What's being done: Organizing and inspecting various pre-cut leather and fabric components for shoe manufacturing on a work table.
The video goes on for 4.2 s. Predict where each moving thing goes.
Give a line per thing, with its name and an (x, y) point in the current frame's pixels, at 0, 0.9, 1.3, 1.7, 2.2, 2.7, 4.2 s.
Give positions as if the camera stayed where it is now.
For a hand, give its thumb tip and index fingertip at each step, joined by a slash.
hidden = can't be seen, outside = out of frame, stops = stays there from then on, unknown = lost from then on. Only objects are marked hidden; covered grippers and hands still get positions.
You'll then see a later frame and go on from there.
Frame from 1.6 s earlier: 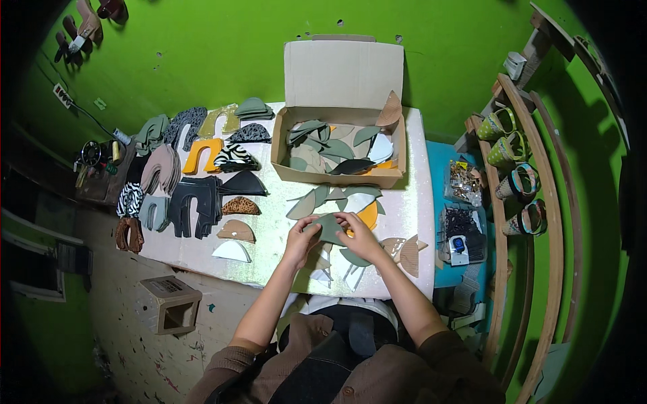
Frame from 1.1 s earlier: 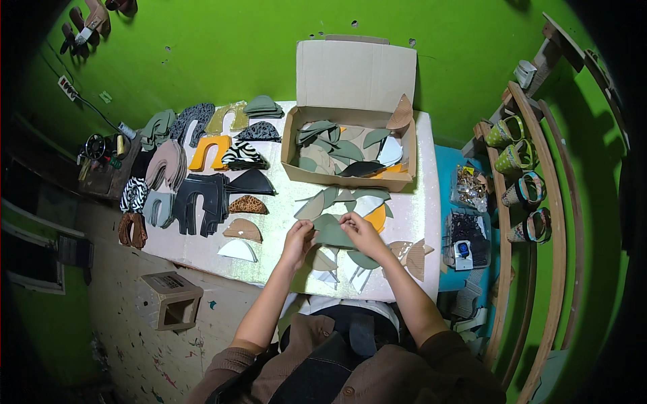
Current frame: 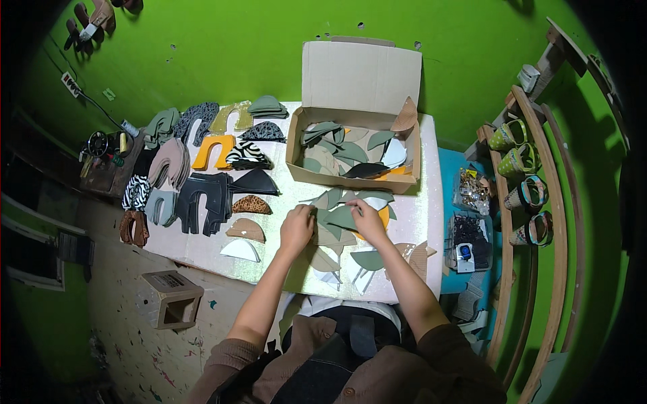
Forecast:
olive green half-moon leather pieces: (341, 218) (303, 225) (295, 228) (287, 217) (274, 202) (258, 135) (266, 103)
left hand: (310, 217)/(309, 209) (288, 230)/(299, 227) (285, 229)/(294, 231) (276, 220)/(283, 216) (262, 207)/(267, 203) (244, 140)/(245, 142) (254, 140)/(256, 133)
right hand: (353, 208)/(348, 204) (313, 214)/(309, 211) (303, 217)/(299, 214) (292, 221)/(293, 208) (284, 212)/(285, 201) (272, 138)/(273, 137) (278, 140)/(275, 135)

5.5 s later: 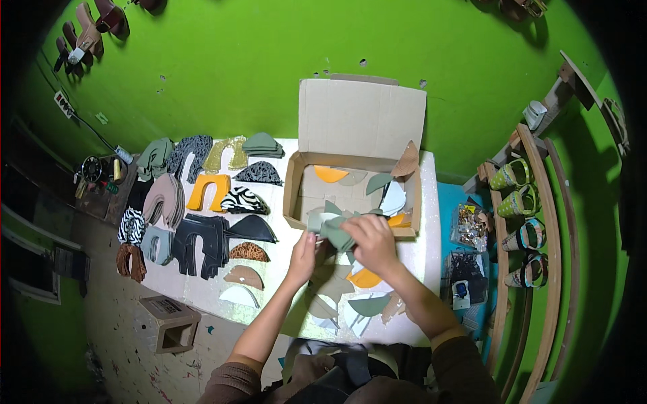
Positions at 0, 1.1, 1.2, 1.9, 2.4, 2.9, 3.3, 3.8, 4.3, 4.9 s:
olive green half-moon leather pieces: hidden hidden hidden (318, 281) (291, 278) (299, 276) (302, 271) (302, 269) (299, 272) (290, 281)
bunch of mixed green and tan leather cutouts: (334, 226) (336, 252) stops
left hand: (311, 235)/(319, 229) (314, 284)/(309, 272) (310, 287)/(307, 276) (290, 290)/(292, 283) (280, 282)/(288, 283) (282, 275)/(291, 272) (286, 272)/(295, 267) (285, 272)/(293, 268) (282, 273)/(291, 268) (278, 278)/(290, 278)
right hand: (355, 239)/(346, 225) (334, 295)/(333, 285) (336, 293)/(335, 281) (318, 288)/(321, 283) (282, 298)/(284, 290) (325, 285)/(327, 279) (324, 297)/(325, 283) (322, 297)/(321, 280) (326, 290)/(326, 283) (309, 281)/(304, 274)

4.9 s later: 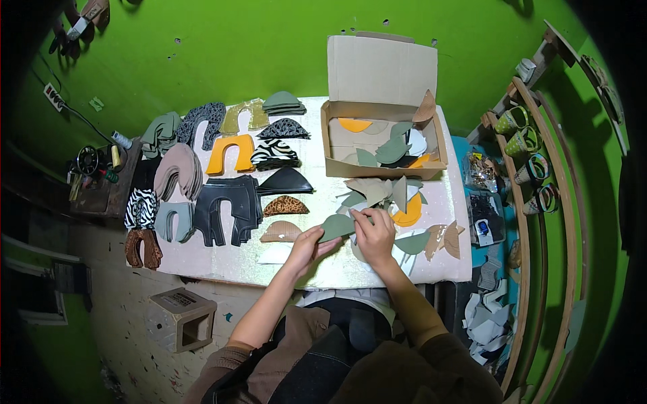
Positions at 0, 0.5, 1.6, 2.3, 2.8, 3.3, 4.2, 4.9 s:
olive green half-moon leather pieces: (337, 227) (335, 225) (327, 232) (331, 239) (337, 229) (334, 227) (325, 221) (294, 150)
left hand: (321, 228)/(331, 227) (317, 231)/(324, 231) (315, 229)/(317, 226) (326, 238)/(327, 231) (324, 230)/(331, 224) (317, 223)/(329, 222) (318, 224)/(323, 217) (286, 162)/(280, 145)
right hand: (359, 221)/(355, 213) (327, 244)/(324, 235) (335, 229)/(331, 217) (338, 239)/(338, 233) (376, 229)/(376, 222) (365, 219)/(361, 215) (335, 220)/(332, 210) (311, 162)/(306, 140)

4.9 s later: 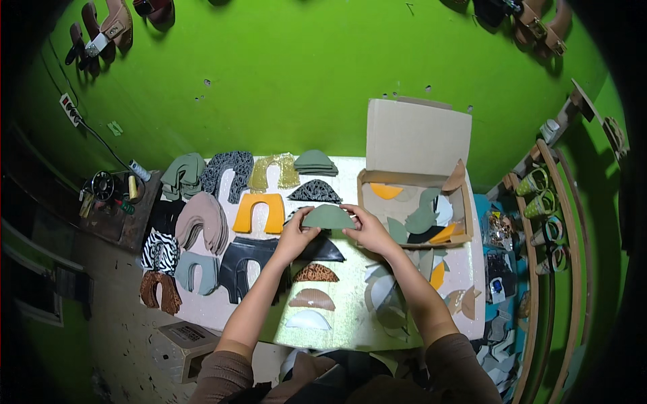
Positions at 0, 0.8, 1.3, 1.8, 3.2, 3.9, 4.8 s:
olive green half-moon leather pieces: (329, 217) (310, 158) (314, 157) stops
olive green half-moon leather pieces: hidden hidden hidden hidden (399, 284) (401, 294) (387, 299)
left hand: (319, 229)/(314, 210) (302, 167)/(297, 158) (298, 175)/(297, 168) (333, 233)/(334, 223) (388, 291)/(383, 285) (393, 299)/(391, 286) (379, 292)/(387, 293)
right hand: (345, 232)/(342, 209) (327, 163)/(321, 153) (340, 170)/(335, 159) (365, 232)/(362, 222) (397, 299)/(398, 295) (407, 287)/(402, 281) (391, 293)/(392, 288)

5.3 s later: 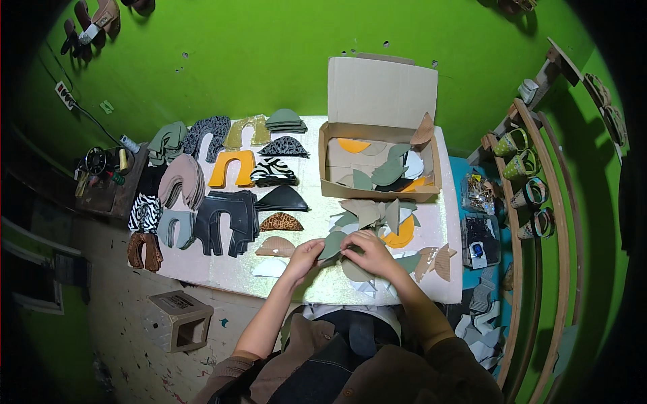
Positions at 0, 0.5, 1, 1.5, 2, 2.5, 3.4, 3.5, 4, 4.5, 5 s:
olive green half-moon leather pieces: (333, 245) (312, 245) (311, 254) (310, 252) (313, 250) (306, 239) (300, 191) (298, 171) (283, 119) stops
left hand: (323, 244)/(330, 244) (300, 241)/(308, 241) (300, 247)/(309, 244) (301, 246)/(310, 243) (301, 247)/(307, 242) (293, 239)/(299, 233) (280, 198)/(283, 194) (277, 179)/(280, 175) (267, 124)/(267, 123) (267, 131)/(259, 123) (290, 200)/(291, 180)
right hand: (346, 252)/(347, 246) (340, 240)/(338, 235) (313, 248)/(311, 242) (312, 245)/(313, 237) (315, 245)/(318, 238) (319, 242)/(317, 238) (318, 194)/(317, 188) (315, 173)/(315, 168) (298, 123)/(297, 118) (304, 127)/(311, 115) (320, 201)/(317, 191)

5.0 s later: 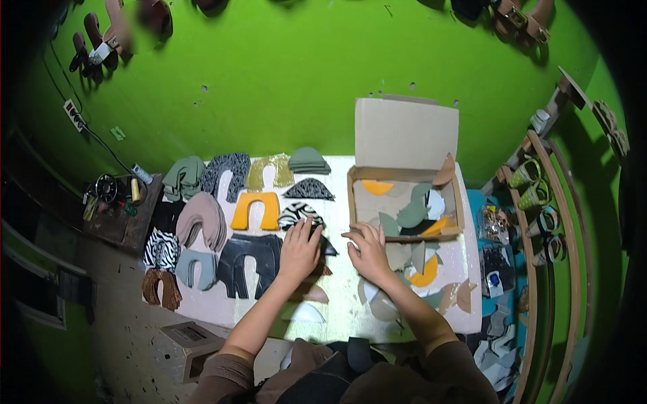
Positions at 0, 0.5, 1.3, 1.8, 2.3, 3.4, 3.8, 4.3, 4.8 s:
bunch of mixed green and tan leather cutouts: (400, 257) (400, 257) (397, 260) (415, 264) (416, 265) (411, 273) (406, 275) (400, 276) (399, 275)
left hand: (317, 245)/(319, 226) (355, 293)/(355, 278) (378, 289)/(370, 271) (415, 283)/(399, 258) (419, 282)/(404, 260) (412, 286)/(399, 271) (394, 279)/(385, 270) (397, 280)/(390, 274) (377, 281)/(369, 266)
right hand: (349, 246)/(346, 237) (376, 295)/(372, 287) (404, 260)/(402, 259) (414, 259)/(408, 259) (419, 258)/(410, 256) (413, 266)/(405, 271) (423, 261)/(421, 270) (403, 285)/(401, 282) (416, 269)/(414, 262)

